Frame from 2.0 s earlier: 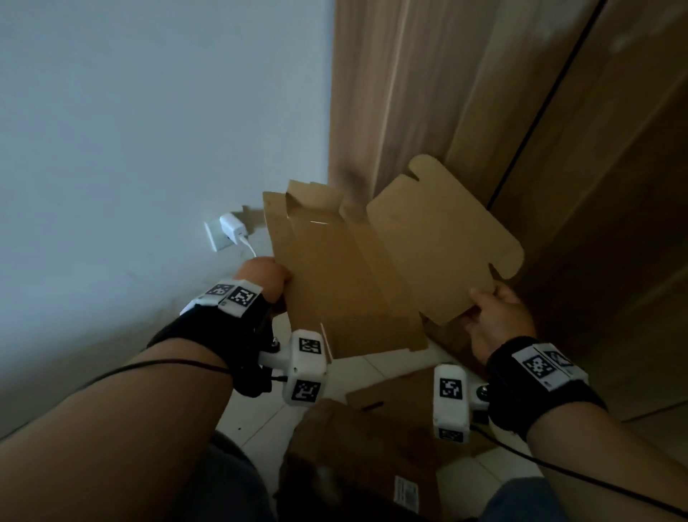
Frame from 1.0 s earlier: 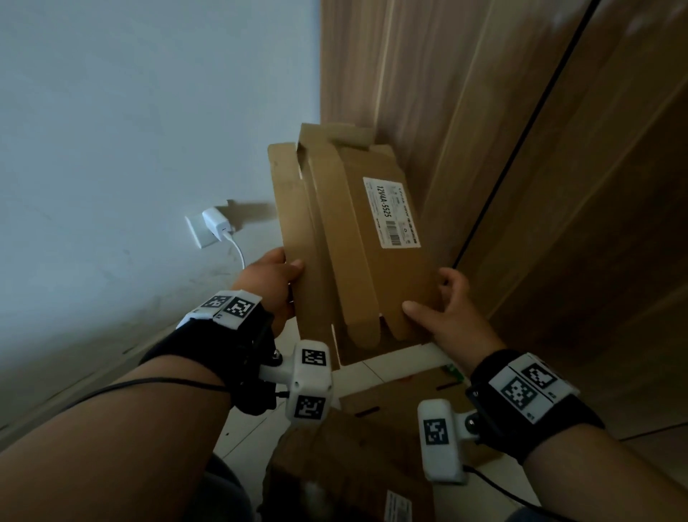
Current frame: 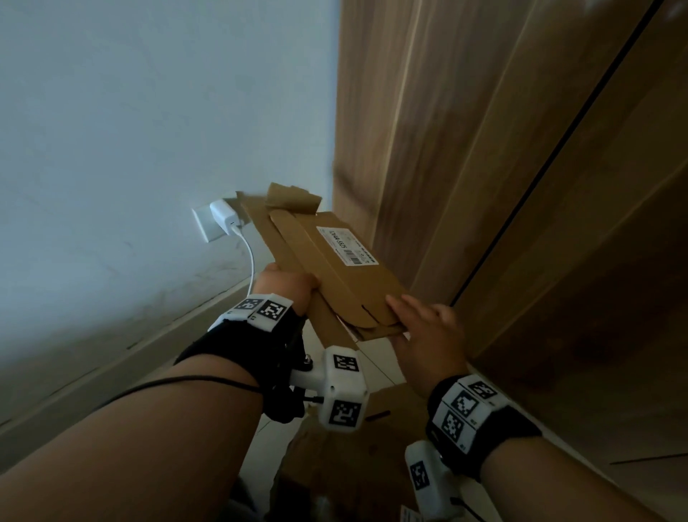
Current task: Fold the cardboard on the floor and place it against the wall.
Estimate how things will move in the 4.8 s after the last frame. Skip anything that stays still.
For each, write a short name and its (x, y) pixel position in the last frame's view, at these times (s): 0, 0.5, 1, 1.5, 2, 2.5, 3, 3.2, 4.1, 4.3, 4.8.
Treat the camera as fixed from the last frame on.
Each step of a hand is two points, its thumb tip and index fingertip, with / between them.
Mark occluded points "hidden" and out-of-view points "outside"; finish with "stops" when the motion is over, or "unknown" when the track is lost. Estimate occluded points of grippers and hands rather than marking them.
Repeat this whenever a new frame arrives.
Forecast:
brown mailer box with white label: (323, 264) (349, 270) (351, 297) (341, 295) (342, 304) stops
torn printed cardboard with barcode: (339, 479) (339, 479) (339, 479) (339, 479) (339, 479) (339, 479) (354, 505) (350, 497) (434, 270) (443, 238) (375, 239)
left hand: (326, 277)/(302, 270) (324, 247)/(326, 259) (294, 277)/(302, 291) (285, 295)/(291, 307) (297, 292)/(300, 305) (321, 293)/(322, 309) (329, 304)/(327, 318) (332, 305)/(329, 317) (354, 252)/(304, 242) (394, 251)/(364, 272) (356, 271)/(340, 263)
right hand: (391, 327)/(388, 289) (382, 318)/(383, 317) (365, 328)/(362, 337) (360, 327)/(364, 334) (376, 344)/(388, 340) (394, 414)/(413, 413) (426, 467)/(439, 473) (426, 464)/(437, 469) (525, 314)/(515, 317) (536, 301)/(523, 302) (445, 303)/(445, 296)

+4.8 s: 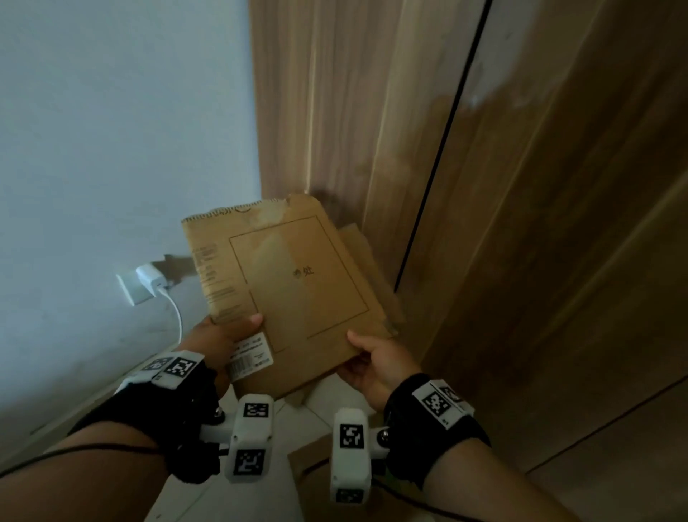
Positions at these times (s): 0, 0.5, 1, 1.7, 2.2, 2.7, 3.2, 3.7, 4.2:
torn printed cardboard with barcode: (290, 288) (286, 285) (287, 285) (275, 289) (276, 288) (241, 305) (256, 303) (268, 320) (269, 332)
left hand: (264, 317)/(255, 312) (251, 317)/(244, 305) (243, 314)/(238, 303) (249, 307)/(240, 294) (255, 318)/(215, 303) (287, 307)/(288, 321) (258, 329)/(251, 329) (249, 347)/(244, 356) (235, 375)/(224, 382)
right hand: (344, 337)/(344, 331) (404, 303)/(410, 323) (384, 303)/(377, 311) (350, 319)/(344, 301) (326, 332)/(333, 313) (314, 351)/(300, 331) (301, 354)/(304, 353) (300, 369)/(306, 375) (287, 368)/(304, 381)

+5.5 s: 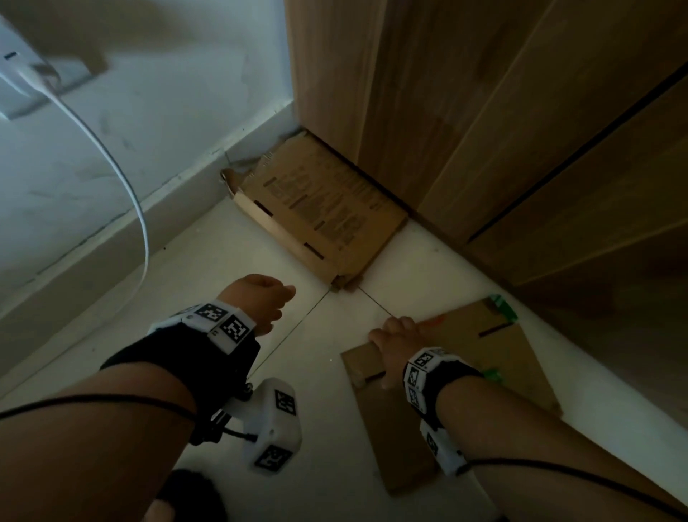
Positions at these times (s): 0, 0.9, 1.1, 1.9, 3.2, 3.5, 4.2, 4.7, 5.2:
left hand: (294, 287)/(289, 288) (323, 236)/(310, 241) (305, 231)/(285, 228) (349, 410)/(354, 312) (236, 197)/(253, 100) (247, 222)/(268, 159) (78, 12)/(140, 50) (141, 102)/(191, 131) (235, 221)/(234, 215)
right hand: (383, 386)/(374, 342) (418, 322)/(427, 265) (492, 296)/(515, 218) outside (636, 271)/(686, 169) (636, 219)/(663, 131) (526, 238)/(521, 201) (489, 231)/(481, 197) (388, 220)/(403, 219)

